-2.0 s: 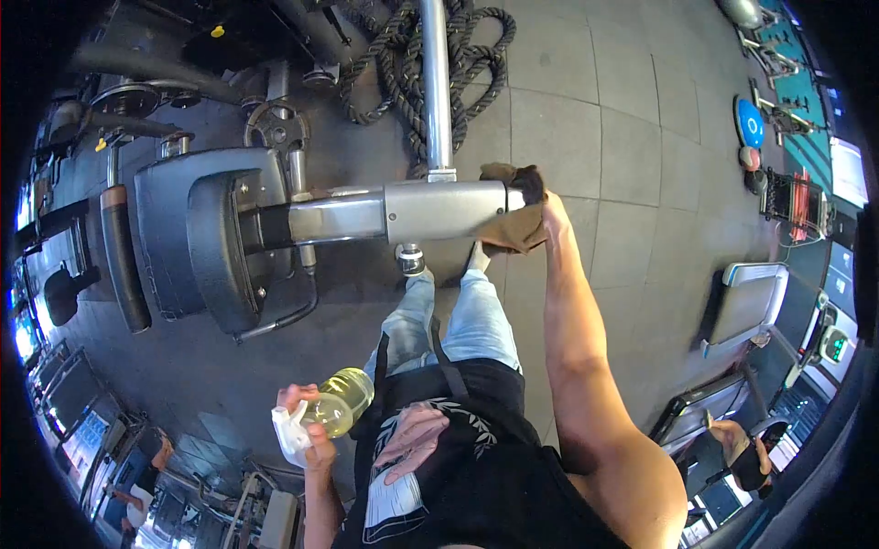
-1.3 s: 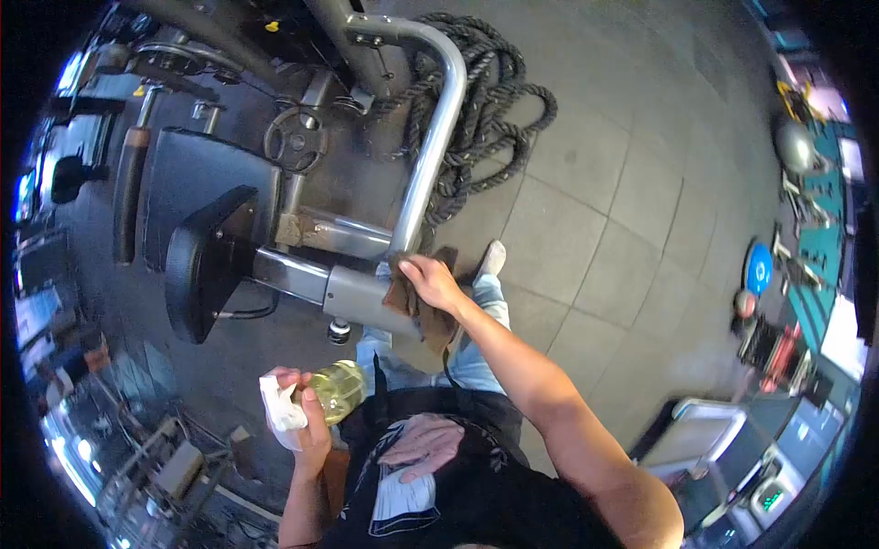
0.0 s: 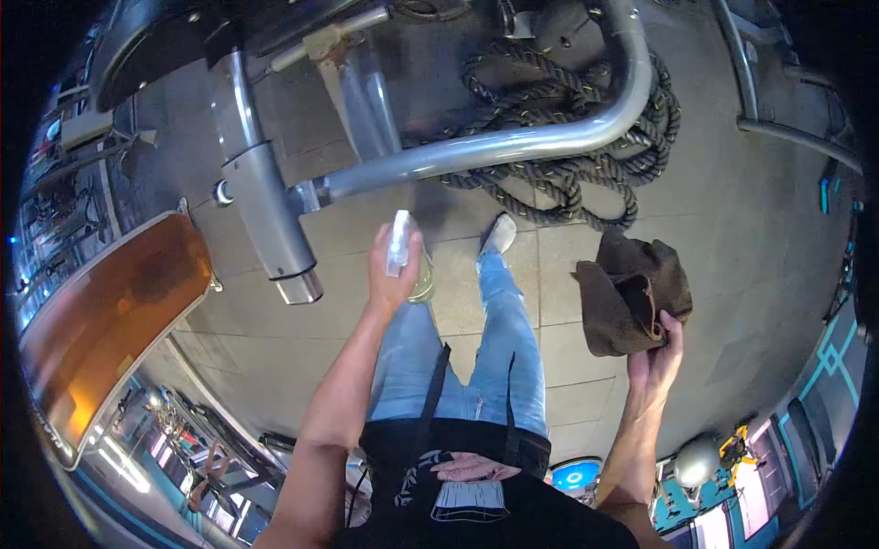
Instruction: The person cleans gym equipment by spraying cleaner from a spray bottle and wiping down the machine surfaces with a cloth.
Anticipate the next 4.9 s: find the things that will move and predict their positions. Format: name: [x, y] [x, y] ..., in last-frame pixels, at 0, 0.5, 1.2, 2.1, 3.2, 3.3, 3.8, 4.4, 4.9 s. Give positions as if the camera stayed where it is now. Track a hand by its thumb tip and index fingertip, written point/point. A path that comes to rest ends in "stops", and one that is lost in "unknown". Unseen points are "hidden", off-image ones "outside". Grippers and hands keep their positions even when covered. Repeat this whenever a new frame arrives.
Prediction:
spray bottle with yellow cleaner: [409, 258] [536, 219] [378, 254] [331, 341] [358, 340] [371, 337] [419, 329] [420, 310] [446, 297]
brown cleaning cloth: [632, 292] [644, 295] [555, 332] [474, 154] [377, 150] [394, 138] [583, 131] [623, 101] [626, 110]
left hand: [417, 235]/[410, 239] [549, 211]/[541, 210] [394, 250]/[388, 246] [347, 328]/[342, 315] [375, 335]/[364, 323] [388, 333]/[375, 322] [439, 325]/[424, 314] [441, 309]/[428, 297] [472, 298]/[460, 281]
right hand: [667, 314]/[660, 291] [671, 319]/[668, 298] [584, 370]/[591, 343] [428, 127]/[458, 134] [338, 176]/[357, 175] [365, 169]/[386, 166] [535, 111]/[547, 124] [598, 100]/[649, 100] [598, 100]/[653, 101]

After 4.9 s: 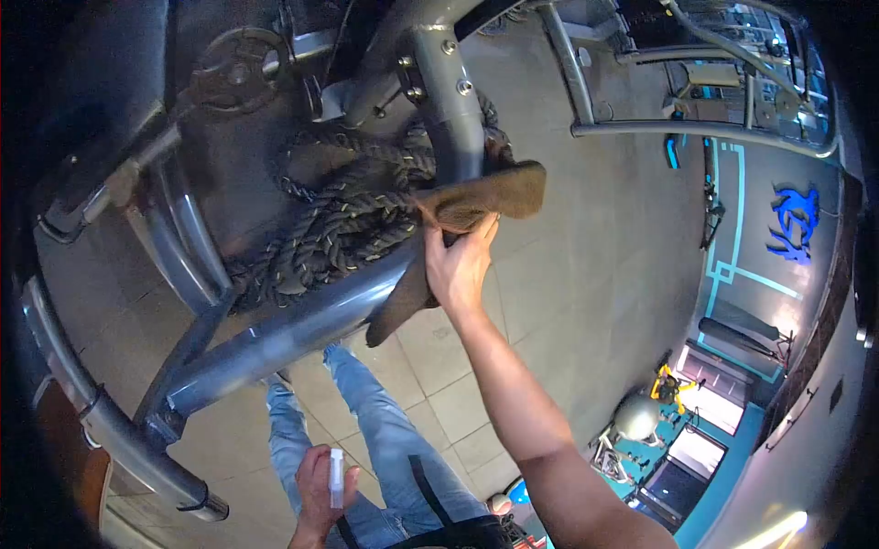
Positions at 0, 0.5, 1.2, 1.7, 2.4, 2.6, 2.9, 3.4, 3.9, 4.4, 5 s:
spray bottle with yellow cleaner: [336, 479] [401, 168] [328, 406] [354, 485] [321, 477] [317, 471] [311, 472] [295, 492] [313, 484] [315, 481] [318, 496]
brown cleaning cloth: [460, 220] [470, 176] [442, 105] [466, 79] hidden outside [446, 47] [457, 93] [447, 137] [465, 233] [417, 227]
left hand: [360, 471]/[341, 459] [464, 145]/[435, 128] [377, 401]/[329, 370] [358, 464]/[346, 447] [338, 469]/[321, 456] [340, 460]/[322, 450] [331, 464]/[313, 455] [310, 481]/[298, 473] [339, 478]/[323, 468] [325, 464]/[314, 450] [341, 488]/[323, 477]
right hand: [424, 219]/[492, 195] [458, 185]/[498, 160] [421, 48]/[465, 66] [410, 67]/[436, 43] unknown

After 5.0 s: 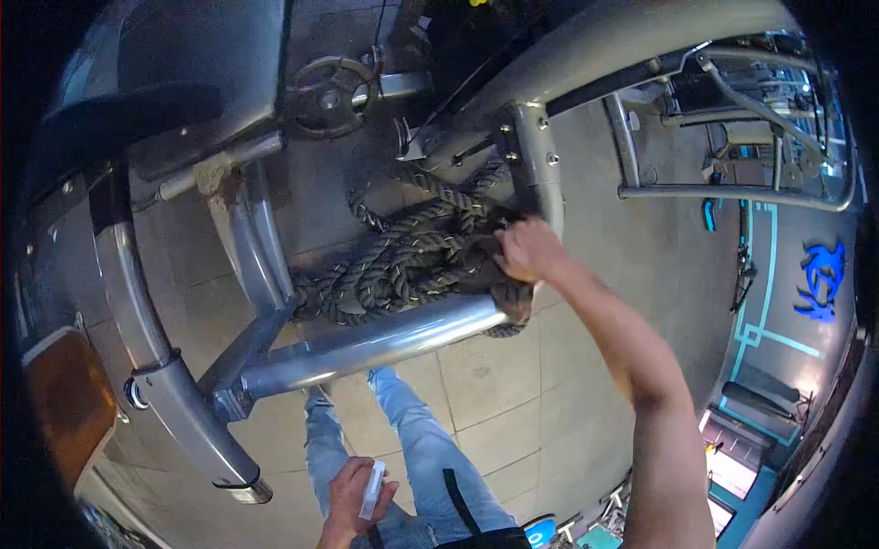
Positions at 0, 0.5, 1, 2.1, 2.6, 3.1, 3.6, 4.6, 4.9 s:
spray bottle with yellow cleaner: [372, 490] [350, 500] [331, 522] [317, 457] [312, 427] [318, 396] [330, 422] [359, 390] [349, 388]
brown cleaning cloth: [497, 268] [295, 344] [247, 384] [449, 322] [444, 325] [442, 315] [427, 345] [449, 393] [493, 373]
left hand: [397, 484]/[382, 473] [366, 494]/[351, 481] [351, 523]/[338, 507] [326, 457]/[317, 447] [320, 422]/[312, 413] [331, 399]/[320, 386] [341, 418]/[332, 410] [374, 380]/[368, 372] [359, 379]/[353, 373]
right hand: [503, 263]/[507, 245] [267, 329]/[287, 326] [217, 375]/[228, 367] [428, 315]/[444, 293] [428, 320]/[444, 308] [424, 333]/[445, 310] [408, 345]/[417, 327] [469, 404]/[465, 387] [490, 385]/[497, 368]

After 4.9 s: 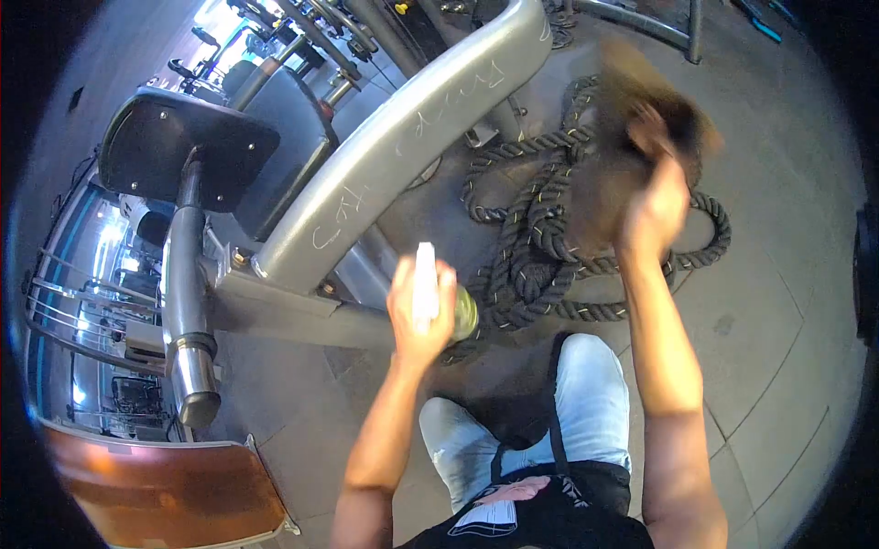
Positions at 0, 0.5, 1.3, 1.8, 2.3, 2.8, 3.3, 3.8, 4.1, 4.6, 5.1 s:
spray bottle with yellow cleaner: [444, 302] [400, 462] [411, 464] [423, 464] [407, 468] [411, 475] [401, 477] [381, 420] [390, 390] [396, 447] [410, 448]
brown cleaning cloth: [639, 137] [338, 220] [377, 175] [319, 202] [329, 231] [335, 221] [279, 282] [287, 295] [281, 290] [394, 335] [305, 307]
left hand: [449, 274]/[441, 270] [391, 449]/[390, 450] [406, 454]/[404, 452] [419, 453]/[419, 451] [405, 460]/[403, 458] [406, 466]/[404, 463] [393, 468]/[391, 466] [373, 405]/[373, 406] [383, 368]/[382, 370] [380, 445]/[376, 443] [393, 440]/[392, 441]
right hand: [653, 155]/[644, 136] [271, 260]/[277, 197] [325, 115]/[356, 92] [274, 249]/[280, 202] [308, 283]/[311, 236] [303, 213]/[301, 179] [230, 316]/[213, 269] [266, 322]/[234, 304] [236, 322]/[223, 301] [384, 356]/[383, 348] [273, 337]/[255, 308]

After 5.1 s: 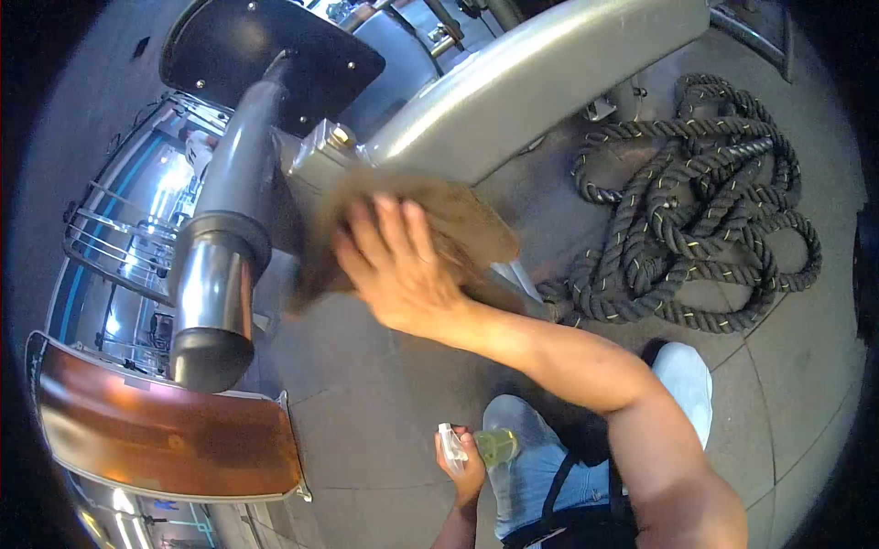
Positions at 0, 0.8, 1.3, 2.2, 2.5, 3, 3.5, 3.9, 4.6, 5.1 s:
spray bottle with yellow cleaner: [483, 446] [481, 445] [479, 446] [506, 378] [517, 375] [525, 382] [515, 387] [517, 385] [508, 381] [500, 422]
brown cleaning cloth: [409, 240] [361, 150] [419, 277] [338, 296] [412, 298] [497, 327] [522, 323] [482, 316] [491, 311] [470, 346]
left hand: [466, 434]/[464, 434] [467, 430]/[466, 430] [470, 433]/[467, 433] [512, 370]/[501, 366] [521, 367]/[511, 362] [529, 377]/[521, 377] [517, 378]/[510, 381] [522, 376]/[516, 380] [512, 375]/[507, 379] [493, 403]/[488, 404]
right hand: [353, 276]/[336, 229] [272, 106]/[301, 96] [398, 296]/[360, 276] [330, 277]/[281, 282] [410, 298]/[390, 287] [508, 333]/[488, 334] [525, 342]/[507, 329] [498, 326]/[473, 311] [508, 311]/[493, 297] [482, 320]/[480, 286]

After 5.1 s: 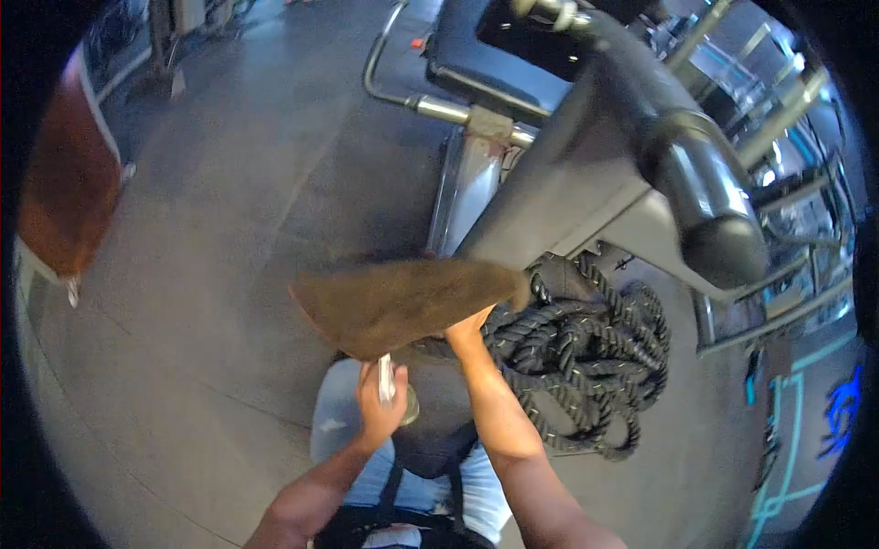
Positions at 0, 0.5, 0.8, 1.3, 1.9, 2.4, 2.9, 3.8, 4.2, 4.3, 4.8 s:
spray bottle with yellow cleaner: [396, 393] [377, 451] [384, 454] [387, 453] [427, 435] [501, 418] [629, 400] [582, 374] [395, 419] [381, 419] [414, 415]
brown cleaning cloth: [398, 302] [494, 384] [636, 252] [707, 249] [709, 248] [739, 277] [605, 357] [712, 339] [705, 293] [705, 293] [703, 275]
left hand: [402, 370]/[393, 368] [372, 418]/[363, 419] [374, 420]/[365, 418] [383, 416]/[371, 412] [430, 397]/[414, 388] [509, 386]/[499, 380] [652, 367]/[640, 364] [596, 347]/[592, 343] [409, 381]/[400, 352] [391, 384]/[381, 350] [432, 381]/[417, 349]
right hand: [432, 292]/[453, 267] [537, 376]/[521, 372] [601, 266]/[665, 265] [699, 207]/[721, 221] [688, 218]/[717, 215] [738, 258]/[752, 264] [625, 359]/[617, 349] [700, 337]/[694, 339] [723, 284]/[698, 298] [726, 310]/[714, 277] [695, 260]/[714, 270]

